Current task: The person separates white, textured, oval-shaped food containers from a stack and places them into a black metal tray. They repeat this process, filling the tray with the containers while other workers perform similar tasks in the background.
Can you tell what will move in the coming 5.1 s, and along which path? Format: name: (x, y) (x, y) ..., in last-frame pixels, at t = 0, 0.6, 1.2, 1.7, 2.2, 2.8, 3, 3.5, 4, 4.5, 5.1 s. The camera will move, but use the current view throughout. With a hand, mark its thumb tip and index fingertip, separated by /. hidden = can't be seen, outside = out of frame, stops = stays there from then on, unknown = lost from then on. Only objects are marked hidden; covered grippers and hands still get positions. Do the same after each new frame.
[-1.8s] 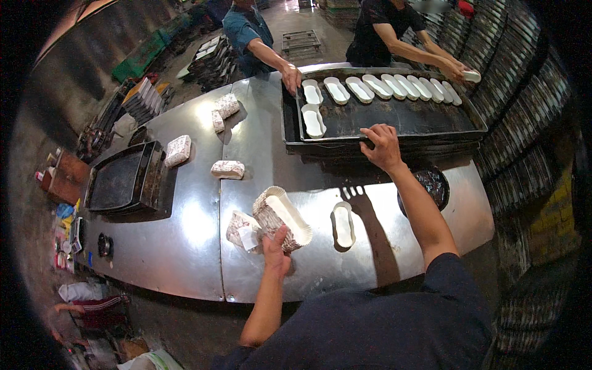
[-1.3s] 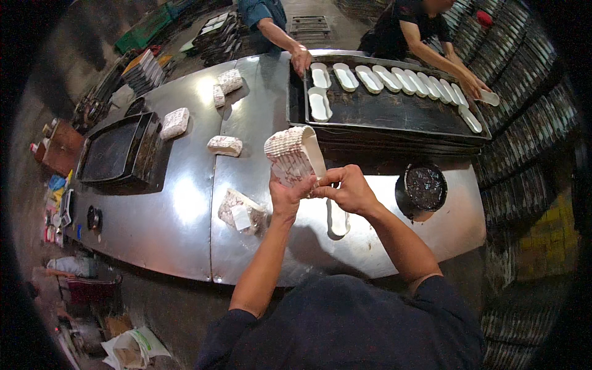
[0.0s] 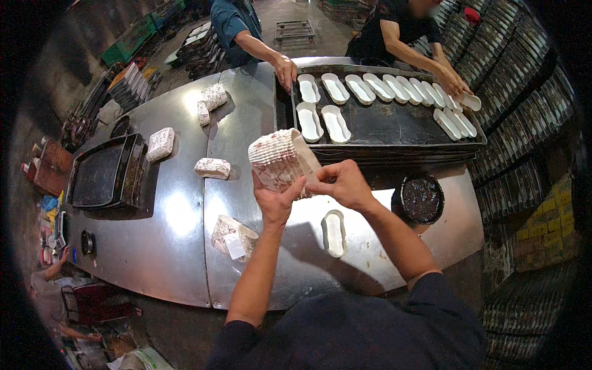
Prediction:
stack of patterned paper containers: (283, 161) (294, 155) (297, 159) (312, 173) (299, 197) (365, 227) (374, 235) (330, 246) (332, 190) (319, 193) (316, 161)
white oval paper container: hidden hidden (384, 122) (408, 132) (408, 132) (408, 132) (408, 132) (408, 132) hidden hidden hidden
white oval paper container: hidden hidden hidden hidden (415, 125) (450, 132) (450, 132) (450, 132) hidden hidden hidden
white oval paper container: hidden hidden hidden hidden hidden hidden hidden (365, 111) (349, 114) stops
left hand: (301, 179)/(273, 157) (317, 176)/(291, 153) (318, 175)/(292, 153) (330, 194)/(306, 168) (313, 212)/(289, 194) (385, 243)/(362, 225) (389, 247)/(362, 232) (351, 254)/(321, 241) (358, 210)/(326, 186) (342, 200)/(309, 181) (341, 169)/(314, 155)
right hand: (315, 185)/(313, 183) (317, 182)/(314, 178) (375, 131)/(380, 131) (334, 203)/(331, 200) (397, 122)/(406, 124) (386, 251)/(381, 247) (390, 257)/(390, 254) (369, 128)/(373, 131) (362, 222)/(358, 218) (376, 133)/(379, 137) (404, 117)/(405, 124)

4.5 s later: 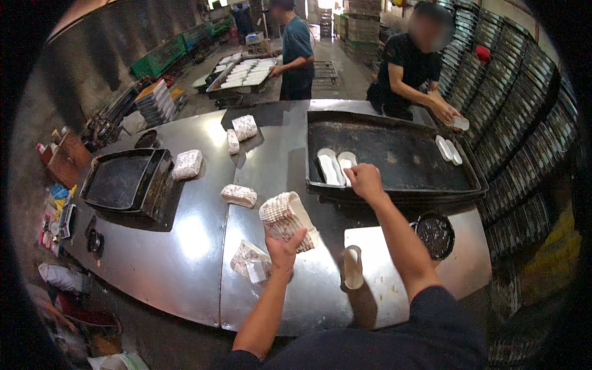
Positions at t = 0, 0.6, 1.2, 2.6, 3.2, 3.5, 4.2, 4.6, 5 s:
stack of patterned paper containers: (288, 220) (289, 196) (299, 193) (352, 199) (353, 192) (355, 192) (384, 187) (391, 186) (379, 188)
white oval paper container: hidden (370, 132) (355, 159) stops
white oval paper container: hidden hidden hidden hidden hidden (397, 180) (405, 163) stops
left hand: (304, 227)/(282, 211) (307, 203)/(288, 191) (314, 208)/(295, 188) (368, 211)/(343, 196) (373, 208)/(352, 190) (371, 199)/(353, 186) (400, 199)/(380, 183) (404, 197)/(385, 180) (397, 194)/(374, 178)
right hand: (350, 171)/(355, 174) (369, 157)/(373, 162) (320, 213)/(322, 212) (374, 221)/(376, 218) (373, 218)/(370, 212) (398, 197)/(402, 198) (402, 209)/(399, 207) (402, 208)/(402, 207) (413, 168)/(416, 168)

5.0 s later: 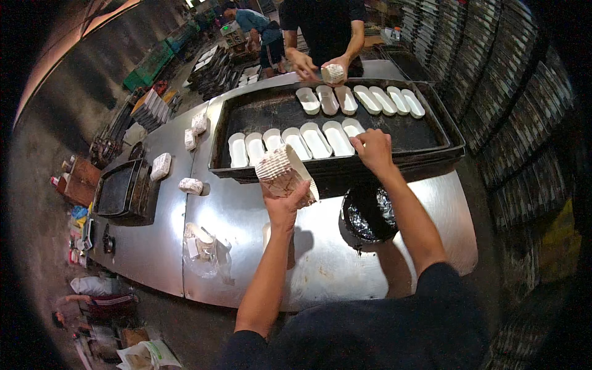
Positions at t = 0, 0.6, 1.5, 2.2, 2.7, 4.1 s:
stack of patterned paper containers: (286, 175) (299, 166) (276, 193) (260, 222) (278, 216) (206, 231)
white oval paper container: (354, 131) (369, 131) stops
white oval paper container: hidden (392, 110) (415, 127) stops
white oval paper container: hidden hidden (395, 128) (411, 127) stops
left hand: (309, 180)/(282, 164) (319, 173)/(299, 160) (292, 200)/(273, 189) (267, 221)/(255, 212) (286, 223)/(278, 210) (213, 241)/(212, 225)
right hand: (356, 142)/(364, 141) (383, 136)/(389, 140) (387, 143)/(390, 140) (422, 129)/(427, 131) (376, 135)/(381, 137) (240, 228)/(250, 233)

